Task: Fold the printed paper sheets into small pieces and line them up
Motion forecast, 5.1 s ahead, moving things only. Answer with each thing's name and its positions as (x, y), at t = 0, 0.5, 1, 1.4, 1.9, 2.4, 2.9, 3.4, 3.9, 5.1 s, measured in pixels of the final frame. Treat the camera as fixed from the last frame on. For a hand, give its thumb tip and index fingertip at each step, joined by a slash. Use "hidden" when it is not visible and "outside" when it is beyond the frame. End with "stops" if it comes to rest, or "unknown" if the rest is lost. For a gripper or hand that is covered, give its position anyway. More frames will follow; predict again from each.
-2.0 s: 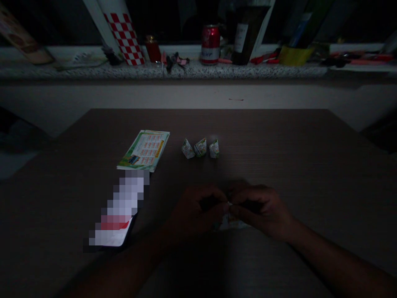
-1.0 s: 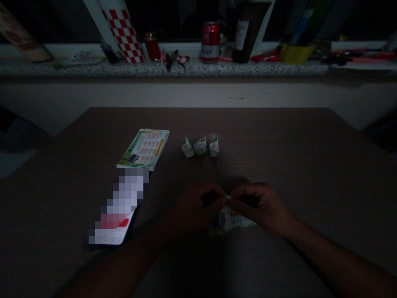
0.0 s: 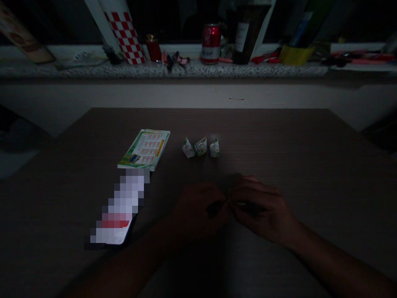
folded printed paper sheet: (228, 202) (225, 198) (234, 186) (229, 179) (229, 174) (225, 183) (232, 175) (225, 174) (226, 178) (221, 196)
left hand: (225, 205)/(223, 211) (217, 198)/(214, 204) (202, 185)/(200, 191) (219, 189)/(221, 194) (224, 192)/(221, 193) (219, 191)/(217, 186) (196, 174)/(199, 178) (222, 187)/(221, 196) (225, 192)/(223, 198) (217, 211)/(222, 200)
right hand: (233, 205)/(229, 207) (236, 208)/(230, 210) (249, 194)/(246, 197) (244, 192)/(239, 189) (234, 193)/(249, 197) (229, 195)/(265, 214) (235, 192)/(272, 210) (236, 187)/(260, 196) (245, 178)/(266, 187) (231, 205)/(224, 199)

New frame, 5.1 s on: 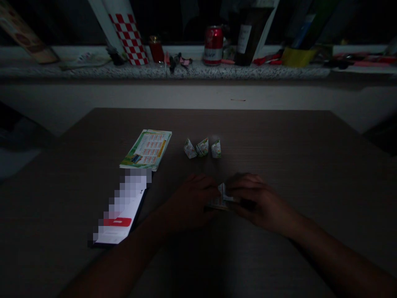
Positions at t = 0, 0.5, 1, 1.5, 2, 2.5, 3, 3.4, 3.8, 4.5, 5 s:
left hand: (219, 213)/(223, 201) (219, 207)/(219, 208) (219, 211)/(224, 201) (221, 206)/(221, 205) (219, 209)/(220, 203) (217, 207)/(217, 206) (218, 198)/(217, 198) (216, 197)/(213, 197) (218, 196)/(212, 197) (218, 196)/(211, 196) (224, 199)/(210, 197)
right hand: (233, 207)/(226, 201) (231, 212)/(223, 203) (230, 213)/(223, 202) (231, 210)/(224, 203) (232, 204)/(226, 204) (231, 208)/(225, 204) (231, 200)/(225, 200) (230, 198)/(228, 204) (229, 197)/(228, 201) (229, 200)/(237, 202) (240, 200)/(247, 203)

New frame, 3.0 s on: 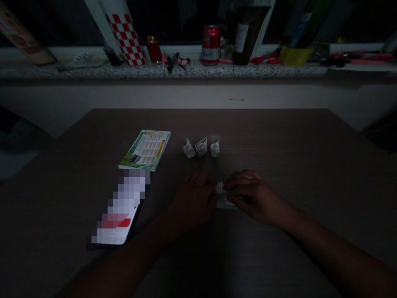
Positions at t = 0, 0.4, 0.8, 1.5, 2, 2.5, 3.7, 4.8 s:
folded printed paper sheet: (223, 197) (223, 197) (222, 197) (223, 196) (225, 197) (221, 197) (229, 187) (233, 185)
left hand: (217, 197)/(216, 197) (215, 196)/(212, 196) (216, 195)/(211, 196) (217, 195)/(210, 195) (223, 198)/(209, 196) (202, 195)/(196, 196) (216, 188)/(211, 184) (220, 188)/(220, 196)
right hand: (230, 199)/(224, 199) (229, 197)/(226, 203) (228, 196)/(226, 200) (228, 199)/(236, 201) (239, 199)/(246, 202) (239, 199)/(246, 202) (229, 189)/(235, 180) (235, 184)/(252, 186)

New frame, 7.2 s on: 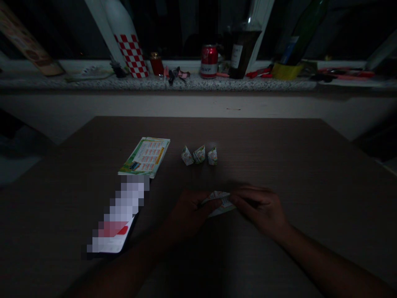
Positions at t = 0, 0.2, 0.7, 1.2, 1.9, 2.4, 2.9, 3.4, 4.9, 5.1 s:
folded printed paper sheet: (219, 203) (221, 206) (221, 205) (222, 207) (233, 213) (220, 200) (219, 197) (218, 196) (223, 197) (228, 196)
left hand: (221, 201)/(221, 209) (222, 205)/(221, 215) (223, 204)/(225, 209) (225, 207)/(225, 190) (220, 217)/(222, 206) (212, 212)/(211, 207) (211, 206)/(211, 207) (210, 198)/(209, 200) (212, 198)/(212, 200) (215, 192)/(213, 189)
right hand: (231, 199)/(226, 202) (233, 201)/(235, 214) (243, 197)/(249, 228) (235, 205)/(228, 202) (232, 198)/(222, 192) (232, 214)/(224, 209) (231, 211)/(223, 210) (228, 200)/(221, 199) (224, 203)/(224, 191) (224, 195)/(232, 189)

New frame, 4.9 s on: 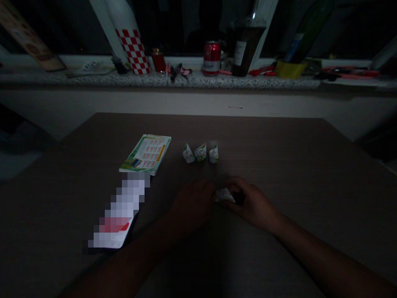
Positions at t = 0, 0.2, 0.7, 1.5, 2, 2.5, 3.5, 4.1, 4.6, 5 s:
folded printed paper sheet: (224, 195) (229, 194) (229, 192) (231, 198) (232, 199) (232, 199) (232, 198) (232, 198) (232, 198) (229, 192)
left hand: (212, 196)/(213, 198) (216, 190)/(214, 187) (225, 197)/(224, 200) (218, 194)/(217, 195) (223, 201)/(218, 195) (217, 193)/(218, 204) (219, 196)/(219, 202) (221, 198)/(207, 218) (225, 201)/(221, 206) (221, 196)/(222, 211)
right hand: (224, 201)/(225, 189) (226, 193)/(233, 187) (229, 190)/(240, 187) (228, 198)/(239, 191) (231, 199)/(241, 191) (232, 199)/(242, 191) (233, 200)/(243, 192) (232, 204)/(236, 180) (232, 204)/(235, 183) (235, 198)/(241, 176)

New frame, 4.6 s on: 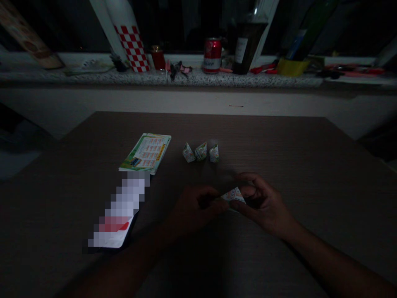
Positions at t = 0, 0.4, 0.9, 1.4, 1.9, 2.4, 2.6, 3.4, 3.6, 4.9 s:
folded printed paper sheet: (233, 197) (230, 191) (220, 192) (221, 194) (220, 193) (220, 195) (220, 195) (219, 193) (219, 193) (224, 179)
left hand: (225, 201)/(222, 206) (222, 196)/(223, 211) (223, 198)/(224, 200) (223, 199)/(223, 205) (223, 198)/(224, 202) (223, 200)/(223, 207) (223, 201)/(222, 207) (222, 200)/(222, 201) (223, 199)/(221, 197) (210, 186)/(211, 183)
right hand: (232, 204)/(235, 182) (236, 197)/(242, 175) (234, 202)/(239, 197) (237, 199)/(243, 204) (240, 195)/(240, 195) (237, 197)/(235, 199) (238, 197)/(237, 205) (239, 201)/(246, 213) (237, 206)/(233, 197) (238, 190)/(238, 187)

